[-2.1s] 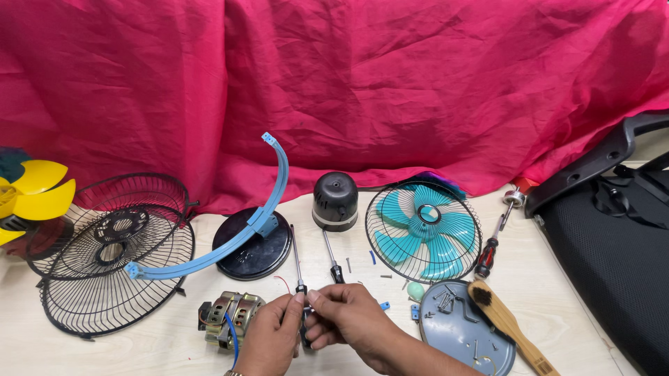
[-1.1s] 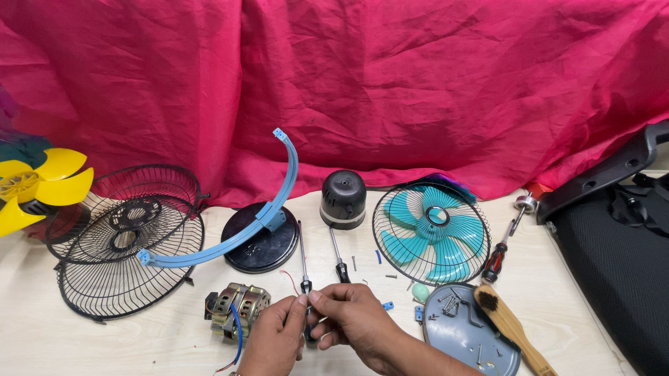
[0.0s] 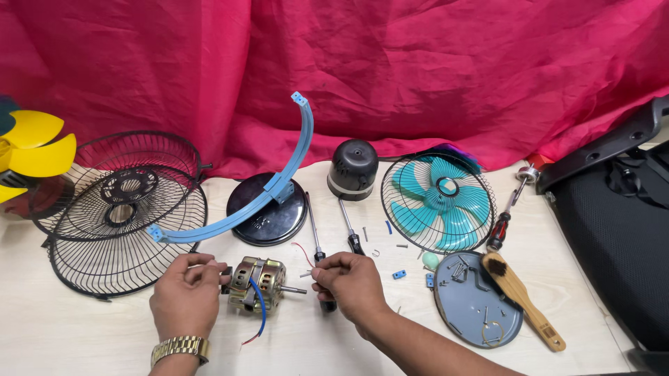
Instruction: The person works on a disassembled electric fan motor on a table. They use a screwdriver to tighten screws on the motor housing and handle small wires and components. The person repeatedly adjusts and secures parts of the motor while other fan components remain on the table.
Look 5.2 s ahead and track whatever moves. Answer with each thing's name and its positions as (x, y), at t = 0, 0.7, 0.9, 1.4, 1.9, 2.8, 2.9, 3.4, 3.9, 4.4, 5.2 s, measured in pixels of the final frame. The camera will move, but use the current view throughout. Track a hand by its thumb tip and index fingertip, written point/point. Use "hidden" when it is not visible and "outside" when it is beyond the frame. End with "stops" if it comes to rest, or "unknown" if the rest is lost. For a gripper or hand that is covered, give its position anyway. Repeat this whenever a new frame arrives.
long silver motor screw: (306, 275) (273, 258) (273, 259) (276, 260) (275, 261) (270, 260) (270, 261) (270, 262) hidden hidden hidden
left hand: (213, 268)/(214, 265) (262, 262)/(259, 261) (263, 261)/(260, 261) (267, 264)/(261, 265) (265, 259)/(266, 265) (266, 276)/(260, 266) (267, 278)/(262, 268) (263, 273)/(262, 265) stops
right hand: (315, 271)/(316, 272) (282, 263)/(286, 261) (281, 263)/(287, 261) (288, 263)/(291, 267) (282, 265)/(288, 270) (279, 263)/(285, 267) (279, 264)/(282, 270) (278, 266)/(282, 270) (273, 260)/(284, 265) (276, 257)/(287, 258) (275, 265)/(283, 265)

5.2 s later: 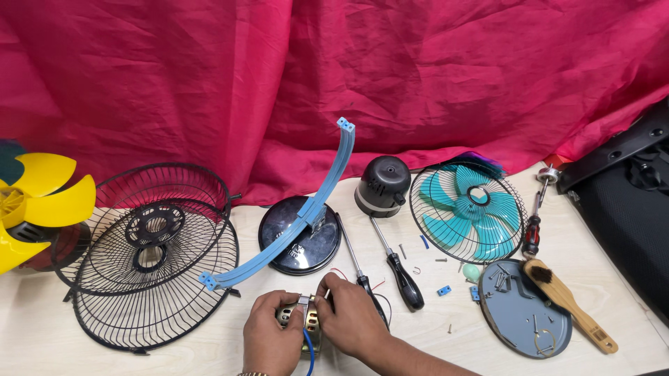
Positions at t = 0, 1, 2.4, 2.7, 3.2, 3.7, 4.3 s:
right hand: (318, 300)/(325, 298) (310, 307)/(310, 302) (310, 294)/(323, 301) (307, 301)/(321, 305) (309, 295)/(326, 304) (309, 297)/(323, 307) (310, 294)/(329, 307)

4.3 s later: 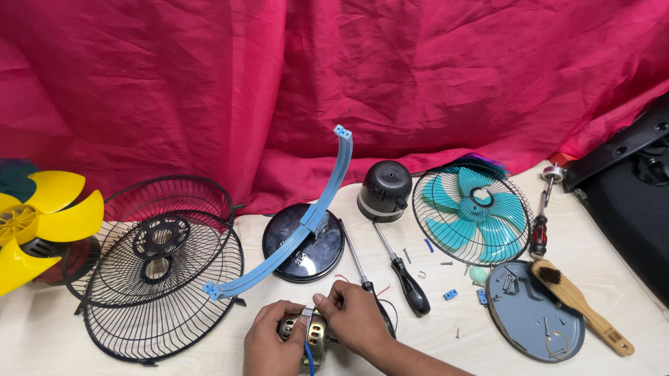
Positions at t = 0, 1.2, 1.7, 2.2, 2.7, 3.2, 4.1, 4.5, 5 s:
black fan base with curved blue bracket: (307, 230) (307, 230) (307, 230) (307, 230) (307, 230) (307, 230) (305, 228) (299, 236) (293, 251)
black motor cover with grey band: (385, 191) (385, 191) (385, 191) (385, 191) (385, 191) (385, 191) (385, 191) (396, 154) (418, 152)
left hand: (305, 320)/(298, 309) (302, 322)/(296, 314) (298, 318)/(294, 305) (300, 317)/(298, 301) (300, 319)/(297, 306) (299, 315)/(296, 307) (293, 237)/(282, 222) (264, 269)/(263, 263) (249, 282)/(256, 267)
right hand: (316, 300)/(335, 313) (321, 312)/(331, 312) (318, 313)/(328, 314) (318, 314)/(328, 314) (320, 314)/(330, 315) (367, 278)/(371, 280) (369, 233)/(363, 204) (380, 180)/(418, 141) (425, 147)/(462, 145)

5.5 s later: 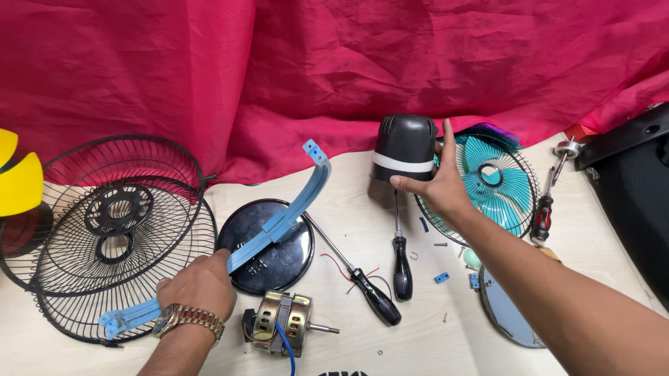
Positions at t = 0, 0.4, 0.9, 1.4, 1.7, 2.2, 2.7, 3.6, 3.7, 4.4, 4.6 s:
black fan base with curved blue bracket: (271, 235) (267, 239) (268, 238) (238, 194) (269, 230) (275, 243) stops
black motor cover with grey band: (405, 151) (398, 164) (379, 179) stops
long black-handled screwdriver: (356, 275) (356, 275) (353, 267) (380, 248) (373, 264) stops
pink curtain: (387, 63) (387, 63) (387, 63) (387, 63) (387, 63) (387, 63) (366, 52) (362, 67) (362, 70) (359, 79) (360, 80)
left hand: (216, 275)/(226, 264) (211, 284)/(220, 276) (228, 294)/(222, 283) (207, 256)/(197, 248) (226, 282)/(222, 265) (243, 214)/(240, 210) (276, 170)/(284, 150) (270, 172)/(271, 150) (273, 174)/(274, 151) (272, 174)/(275, 153) (268, 176)/(274, 154)
right hand: (392, 183)/(450, 122) (385, 200)/(438, 132) (354, 283)/(355, 262) (382, 262)/(383, 245) (377, 278)/(376, 261) (360, 133)/(357, 129) (350, 124)/(331, 112) (365, 157)/(350, 138) (354, 156)/(348, 138) (332, 152)/(338, 151) (346, 146)/(355, 144)

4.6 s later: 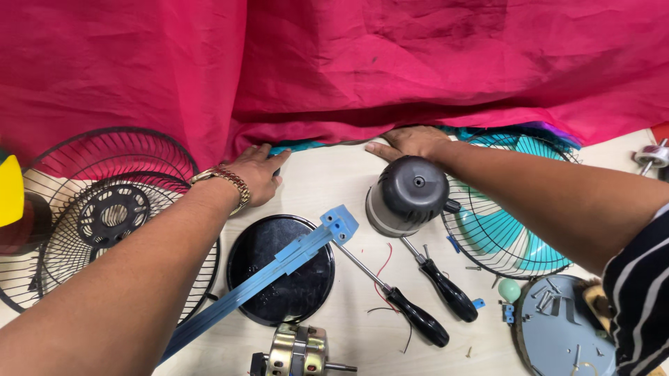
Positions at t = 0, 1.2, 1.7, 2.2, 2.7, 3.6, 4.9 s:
metal fan motor with blue wire: (296, 352) (296, 352) (290, 350) (293, 343) (305, 349) (268, 365) outside
wooden brush: (599, 306) (599, 306) (599, 306) (617, 304) (633, 293) outside outside
pink curtain: (392, 63) (445, 66) stops
left hand: (277, 180)/(285, 150) (291, 315)/(277, 298) (324, 368)/(273, 316) outside/(270, 319) outside/(289, 327) outside/(241, 340) outside/(273, 374)
right hand: (369, 146)/(381, 139) (450, 359)/(457, 304) outside/(497, 344) outside outside/(666, 313) (564, 346)/(564, 339) outside

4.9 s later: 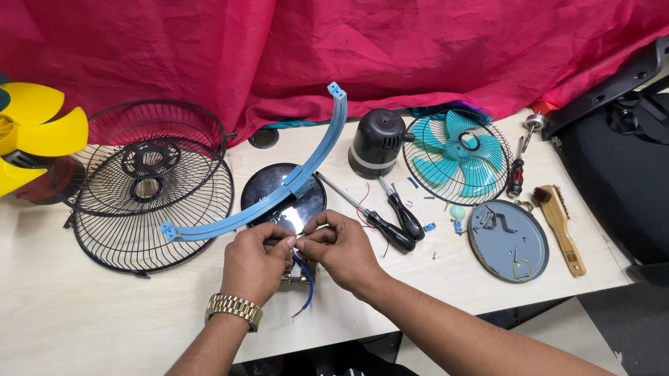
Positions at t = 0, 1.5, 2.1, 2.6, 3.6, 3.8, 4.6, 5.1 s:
shorter black-handled screwdriver: (394, 200) (394, 200) (394, 200) (394, 200) (389, 204) (390, 203) (409, 229) (366, 258)
left hand: (292, 240)/(291, 239) (301, 253)/(285, 243) (301, 256)/(290, 244) (301, 258)/(289, 244) (297, 256)/(283, 241) (297, 256)/(285, 244) (293, 254)/(280, 242) (290, 253)/(276, 240)
right hand: (298, 243)/(304, 234) (306, 241)/(310, 247) (310, 243)/(319, 244) (311, 243)/(317, 245) (385, 247)/(395, 235) (393, 242)/(400, 234) (430, 237)/(424, 241) (392, 268)/(385, 262)

